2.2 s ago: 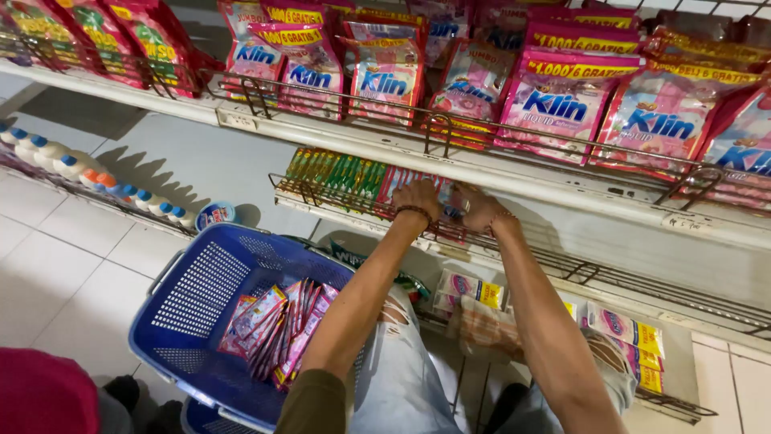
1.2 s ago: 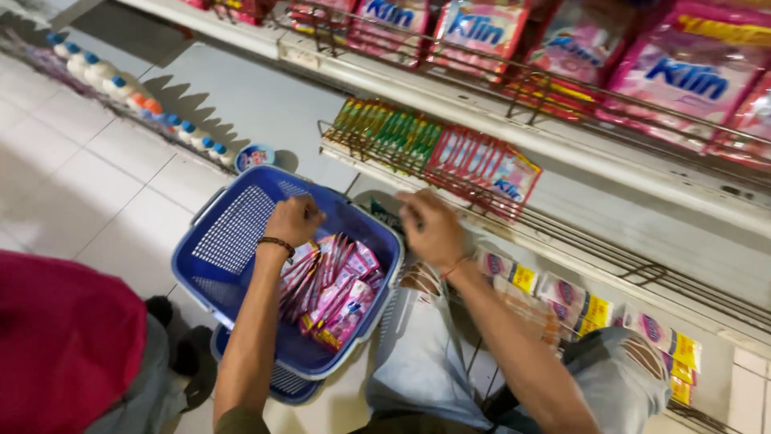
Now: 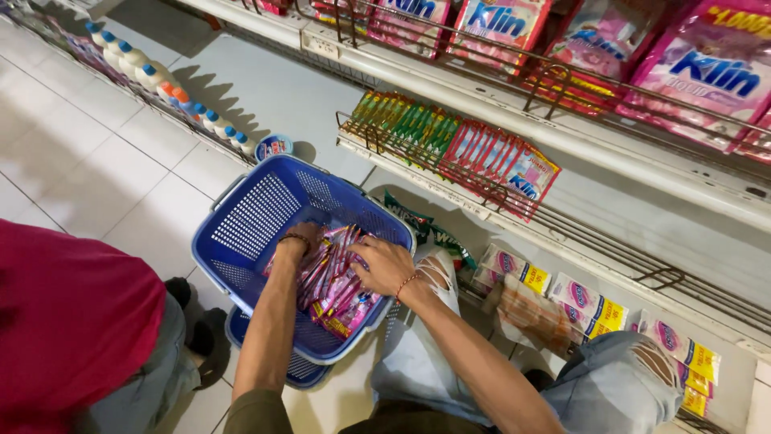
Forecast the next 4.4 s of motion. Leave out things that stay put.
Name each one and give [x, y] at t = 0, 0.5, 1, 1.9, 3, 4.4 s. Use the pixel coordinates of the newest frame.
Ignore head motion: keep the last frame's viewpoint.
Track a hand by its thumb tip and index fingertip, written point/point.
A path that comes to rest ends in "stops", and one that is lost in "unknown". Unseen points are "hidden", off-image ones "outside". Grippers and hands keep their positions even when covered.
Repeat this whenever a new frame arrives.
pink Klin detergent sachet: hidden [359, 224] [448, 204] [542, 172] [524, 175] [524, 174]
left hand: [320, 234]/[315, 232] [340, 210]/[346, 206] [429, 206]/[420, 202] [523, 162]/[526, 158] [507, 161]/[501, 146] [511, 154]/[499, 146]
right hand: [353, 267]/[350, 251] [381, 239]/[384, 223] [458, 220]/[471, 205] [541, 187]/[568, 157] [531, 189]/[533, 155] [535, 185]/[526, 164]

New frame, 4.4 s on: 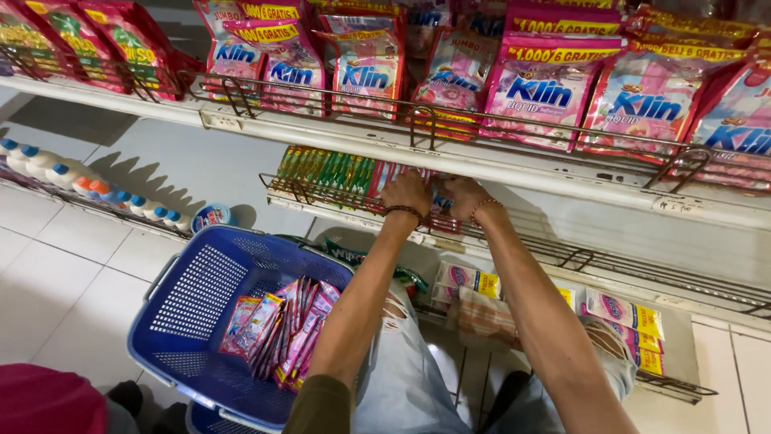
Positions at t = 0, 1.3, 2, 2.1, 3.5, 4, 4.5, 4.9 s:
pink Klin detergent sachet: [257, 324] [257, 324] [238, 330] [237, 327] [419, 267] [469, 206] [458, 194] [451, 197]
left hand: [424, 188]/[412, 182] [253, 258]/[243, 264] [262, 331]/[259, 331] [265, 331]/[259, 332] [398, 274]/[394, 261] [446, 201]/[445, 199] [439, 194]/[440, 191] [434, 196]/[429, 190]
right hand: [455, 209]/[443, 191] [386, 215]/[380, 196] [290, 334]/[286, 321] [286, 337]/[281, 319] [425, 284]/[440, 269] [482, 212]/[494, 193] [455, 210]/[473, 174] [463, 215]/[460, 174]

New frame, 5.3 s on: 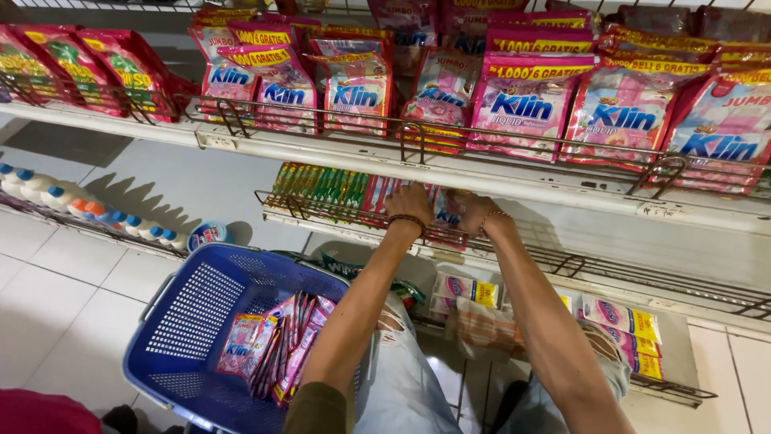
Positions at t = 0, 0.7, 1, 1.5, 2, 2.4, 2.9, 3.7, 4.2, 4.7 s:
pink Klin detergent sachet: [243, 345] [243, 345] [243, 345] [243, 345] [243, 345] [243, 345] hidden hidden hidden [253, 319]
left hand: [422, 205]/[416, 197] [426, 206]/[413, 196] [425, 203]/[413, 196] [440, 202]/[414, 194] [426, 192]/[409, 192] [348, 225]/[332, 230] [252, 317]/[245, 314] [261, 350]/[231, 333] [244, 350]/[236, 347] [241, 318]/[239, 310]
right hand: [456, 228]/[453, 197] [439, 223]/[444, 196] [437, 221]/[441, 199] [440, 222]/[442, 198] [440, 220]/[447, 186] [443, 214]/[444, 189] [332, 281]/[326, 268] [292, 348]/[286, 334] [294, 346]/[287, 331] [295, 328]/[284, 317]

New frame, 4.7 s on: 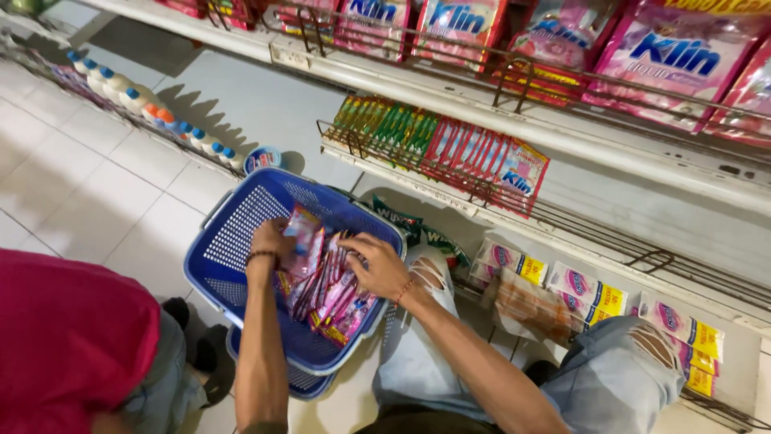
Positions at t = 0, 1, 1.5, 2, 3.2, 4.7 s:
pink Klin detergent sachet: [301, 241] [499, 232] [568, 166] [535, 163] [528, 171] [528, 172]
left hand: [289, 239]/[287, 231] [479, 226]/[466, 224] [545, 154]/[540, 149] [514, 155]/[513, 144] [459, 162]/[448, 163] [313, 257]/[296, 249]
right hand: [348, 257]/[338, 244] [513, 248]/[519, 238] [581, 168]/[600, 150] [528, 178]/[550, 144] [518, 185]/[526, 142] [343, 273]/[333, 260]

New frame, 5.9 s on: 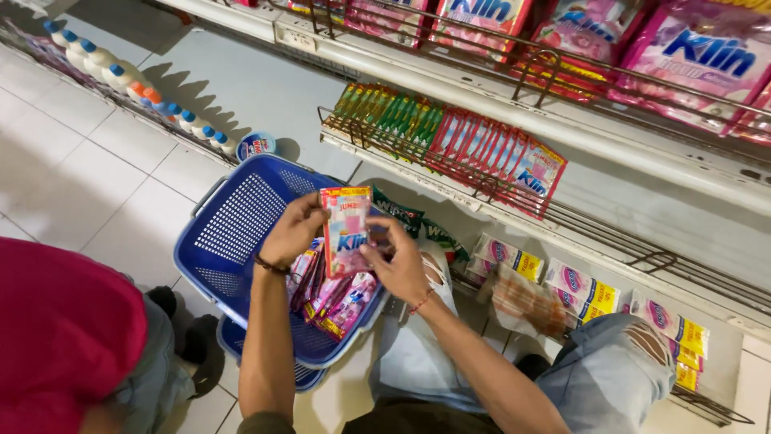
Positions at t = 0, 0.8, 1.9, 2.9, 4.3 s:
pink Klin detergent sachet: [347, 231] [501, 193] [540, 171] [532, 166] [528, 172]
left hand: [328, 215]/[341, 206] [479, 194]/[470, 193] [518, 165]/[515, 160] [512, 161]/[505, 144] [509, 158]/[504, 137]
right hand: [362, 248]/[366, 224] [507, 210]/[526, 189] [543, 187]/[556, 151] [530, 185]/[542, 164] [525, 187]/[529, 164]

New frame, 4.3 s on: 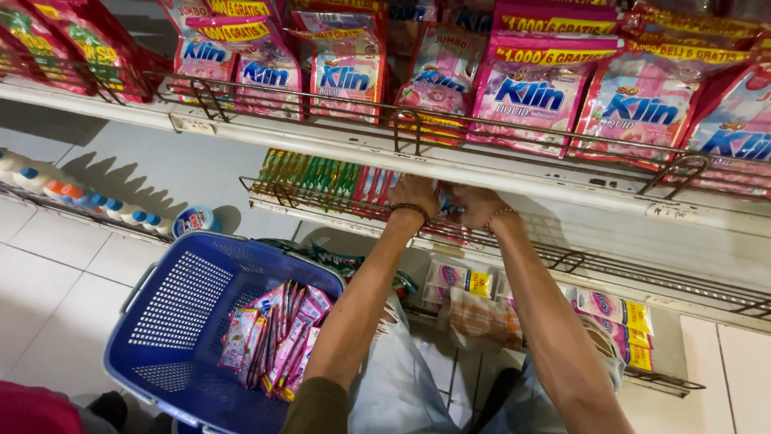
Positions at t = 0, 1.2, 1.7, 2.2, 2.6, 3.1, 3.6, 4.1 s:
pink Klin detergent sachet: [239, 338] [239, 338] [239, 338] hidden hidden hidden [270, 308] [387, 294]
left hand: [429, 196]/[421, 178] [361, 264]/[348, 267] [340, 264]/[330, 267] [267, 281]/[258, 281] [268, 336]/[253, 333] [249, 318]/[247, 316] [254, 296]/[266, 272] [369, 285]/[377, 269]
right hand: [448, 220]/[448, 199] [449, 211]/[448, 179] [450, 209]/[453, 185] [303, 306]/[295, 297] [281, 335]/[276, 324] [280, 336]/[277, 326] [313, 317]/[308, 296] [411, 295]/[423, 278]

